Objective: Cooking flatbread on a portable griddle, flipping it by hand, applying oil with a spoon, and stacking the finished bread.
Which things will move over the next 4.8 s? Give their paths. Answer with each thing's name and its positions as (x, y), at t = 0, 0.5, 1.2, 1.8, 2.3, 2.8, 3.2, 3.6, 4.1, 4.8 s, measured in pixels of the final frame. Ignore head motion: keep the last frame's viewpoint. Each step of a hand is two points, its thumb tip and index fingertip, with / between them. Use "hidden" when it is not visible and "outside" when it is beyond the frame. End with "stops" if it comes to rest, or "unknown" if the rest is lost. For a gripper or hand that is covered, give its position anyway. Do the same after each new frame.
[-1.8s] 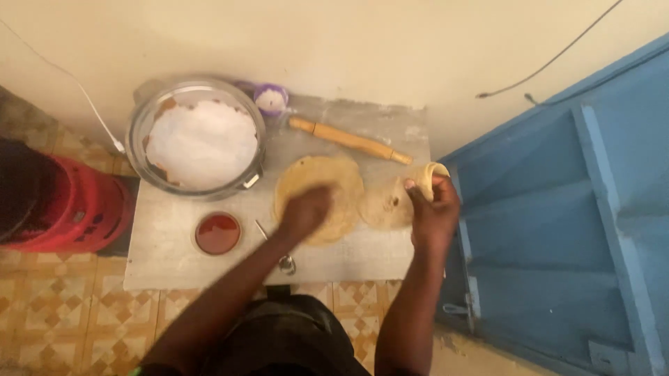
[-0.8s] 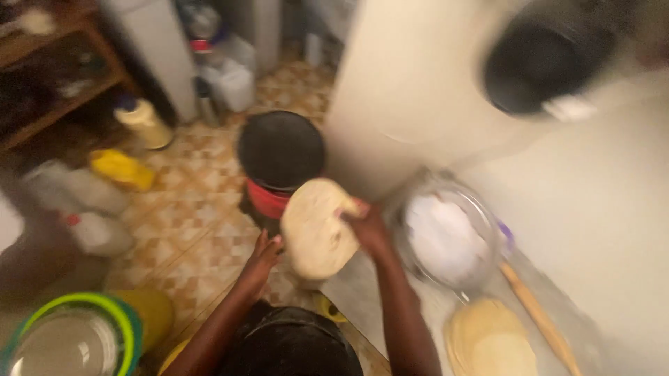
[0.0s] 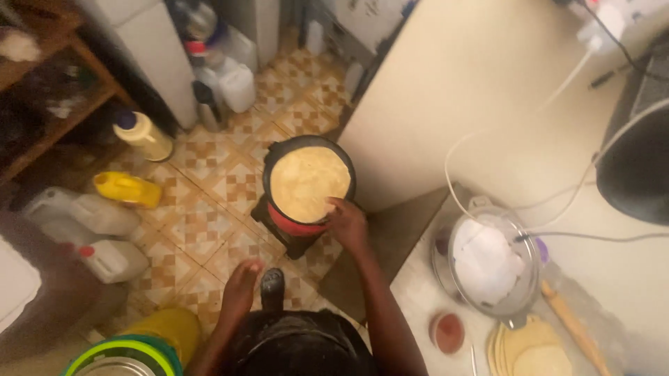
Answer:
metal spoon: (473, 358) (473, 358) (473, 358) outside (468, 355) (448, 341) (445, 341) (460, 346) (437, 319) (386, 253)
small red oil bowl: (447, 333) (447, 333) (447, 333) (447, 333) (447, 333) (447, 333) (447, 333) (425, 313) (416, 309) (363, 250)
left hand: (254, 264)/(264, 265) (303, 213)/(301, 208) (304, 222)/(300, 219) (328, 211)/(306, 189) (315, 206)/(310, 178) (301, 201)/(309, 177) (405, 293)/(401, 295) (426, 314)/(424, 313) (417, 310)/(410, 310) (353, 253)/(352, 263)
right hand: (329, 211)/(329, 201) (377, 294)/(372, 292) outside/(486, 371) outside (493, 358)/(487, 366) (467, 347)/(463, 351) (432, 361)/(444, 352) (502, 358)/(491, 353) (475, 342)/(470, 340) (421, 264)/(415, 262)

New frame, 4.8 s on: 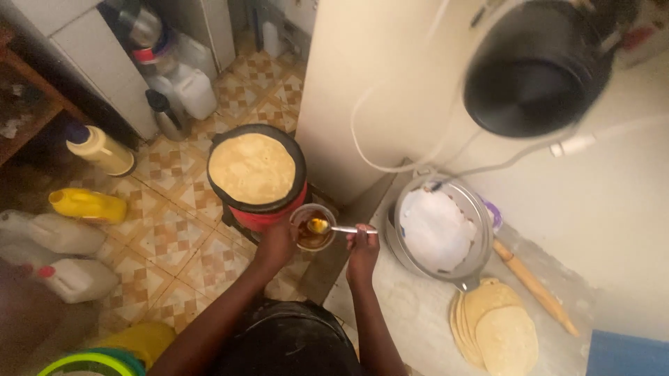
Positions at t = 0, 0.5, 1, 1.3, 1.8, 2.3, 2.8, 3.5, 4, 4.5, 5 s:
large round flatbread: (252, 168) (252, 168) (252, 168) (252, 168) (252, 168) (252, 168) (252, 168) (248, 155) (268, 159) (260, 170) (245, 158)
metal spoon: (340, 229) (316, 149) (309, 141) (319, 150) (346, 182) (343, 186) (311, 168) (281, 157) (310, 172) (307, 171) (259, 167)
small red oil bowl: (313, 227) (274, 193) (278, 213) (313, 238) (351, 279) (385, 280) (377, 281) stops
left hand: (294, 226)/(294, 237) (258, 191)/(254, 201) (257, 212)/(254, 224) (294, 234)/(291, 241) (349, 269)/(347, 271) (371, 277)/(372, 276) (272, 220)/(281, 217) (261, 139)/(268, 136) (275, 170)/(265, 145) (269, 176)/(267, 151) (231, 152)/(252, 149)
right hand: (361, 228)/(355, 227) (334, 151)/(330, 150) (327, 141)/(325, 140) (336, 153)/(334, 151) (366, 188)/(362, 184) (363, 192)/(358, 189) (329, 167)/(325, 164) (286, 160)/(284, 155) (319, 179)/(317, 175) (316, 176)/(314, 173) (257, 185)/(258, 185)

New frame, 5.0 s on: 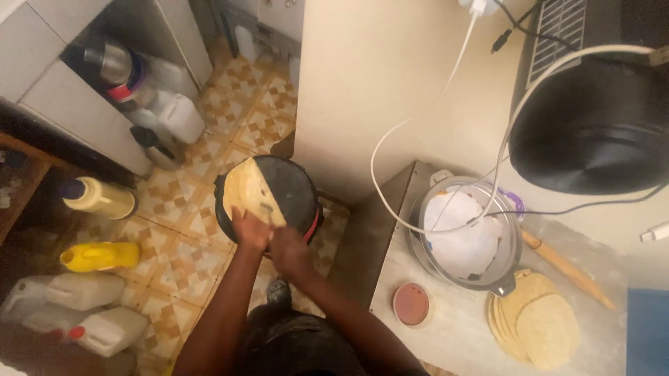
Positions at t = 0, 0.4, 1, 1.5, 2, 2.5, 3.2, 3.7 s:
large round flatbread: (249, 194) (264, 195) (265, 201) (257, 198) (259, 199) (255, 203) (254, 203) (248, 195)
metal spoon: (270, 217) (314, 208) (396, 279) (429, 326) (439, 324) (410, 279) (316, 196) (291, 192)
left hand: (237, 203)/(257, 193) (282, 211)/(261, 190) (277, 219)/(269, 190) (286, 214)/(277, 198) (264, 227)/(257, 212) (243, 238)/(239, 225) (236, 236)/(234, 222) (262, 191)/(261, 182)
right hand: (272, 238)/(273, 236) (323, 219)/(321, 211) (418, 301)/(407, 295) (452, 343)/(442, 334) (463, 350)/(455, 342) (434, 299)/(432, 292) (333, 196)/(329, 194) (303, 198)/(300, 191)

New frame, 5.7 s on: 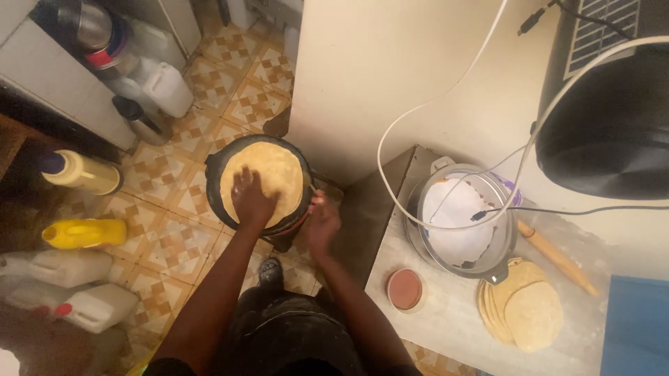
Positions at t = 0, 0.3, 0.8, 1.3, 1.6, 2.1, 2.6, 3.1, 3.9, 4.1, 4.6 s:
large round flatbread: (262, 182) (253, 182) (263, 182) (245, 183) (266, 176) (258, 179) (257, 182) (239, 181) (252, 179) (262, 176) (262, 176)
metal spoon: (314, 191) (318, 197) (312, 189) (256, 198) (319, 185) (322, 188) (310, 187) (274, 196) (520, 348) (564, 372) (552, 353)
left hand: (279, 190)/(258, 170) (260, 196)/(272, 181) (265, 182)/(270, 159) (218, 184)/(240, 174) (281, 197)/(260, 170) (274, 197)/(254, 163) (239, 158)/(246, 151) (237, 179)/(252, 167) (315, 230)/(315, 225) (422, 299)/(422, 301) (510, 362)/(502, 358)
right hand: (319, 203)/(318, 197) (338, 207)/(333, 201) (323, 196)/(319, 188) (263, 222)/(262, 212) (329, 200)/(324, 193) (339, 205)/(337, 198) (326, 197)/(318, 190) (285, 216)/(285, 208) (489, 350)/(486, 351) (541, 365)/outside (561, 361)/(564, 349)

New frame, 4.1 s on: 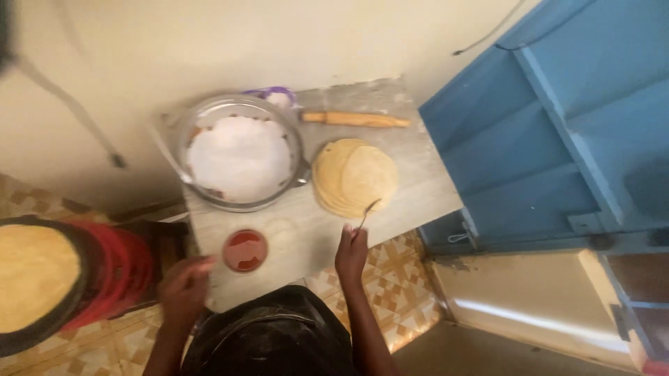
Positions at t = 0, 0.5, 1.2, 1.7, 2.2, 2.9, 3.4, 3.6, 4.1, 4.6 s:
large round flatbread: (31, 276) (31, 276) (31, 276) (31, 276) (31, 273) (35, 280) (23, 281) outside outside (47, 271)
smaller pale flatbread: (369, 178) (370, 174) (251, 289) outside outside (9, 284) outside outside outside (14, 276)
metal spoon: (365, 217) (378, 203) (309, 267) (23, 318) (36, 283) outside outside outside outside (23, 280)
left hand: (200, 266)/(208, 266) (303, 252)/(307, 251) (232, 310)/(222, 291) outside outside outside outside outside outside outside
right hand: (347, 227)/(348, 242) (387, 203)/(383, 192) (262, 272)/(299, 269) outside/(4, 346) (28, 319)/(59, 321) (7, 294)/(45, 304) outside/(20, 286) outside outside (32, 285)/(30, 288)

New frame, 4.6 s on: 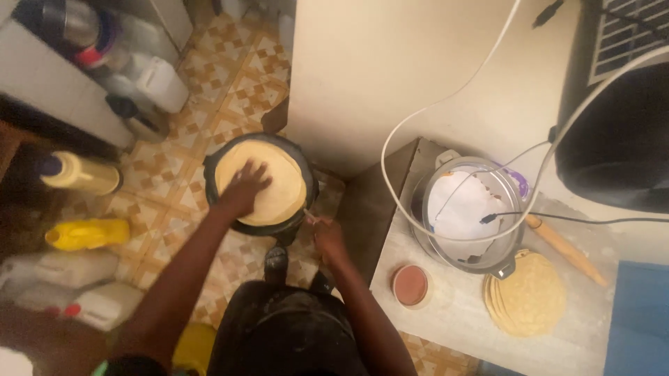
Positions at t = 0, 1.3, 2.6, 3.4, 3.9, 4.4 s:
large round flatbread: (261, 183) (248, 181) (257, 183) (245, 175) (236, 184) (258, 181)
smaller pale flatbread: (261, 182) (235, 177) (260, 185) (241, 172) (251, 178) (260, 182)
metal spoon: (309, 215) hidden (321, 222) (274, 217) (240, 214) hidden
left hand: (259, 210)/(269, 180) (229, 187)/(248, 177) (261, 200)/(274, 176) (227, 187)/(251, 173) (201, 196)/(228, 178) (269, 186)/(262, 171)
right hand: (314, 224)/(307, 222) (271, 231)/(270, 225) (333, 246)/(327, 237) (266, 235)/(267, 241) (255, 253)/(255, 245) (294, 233)/(297, 238)

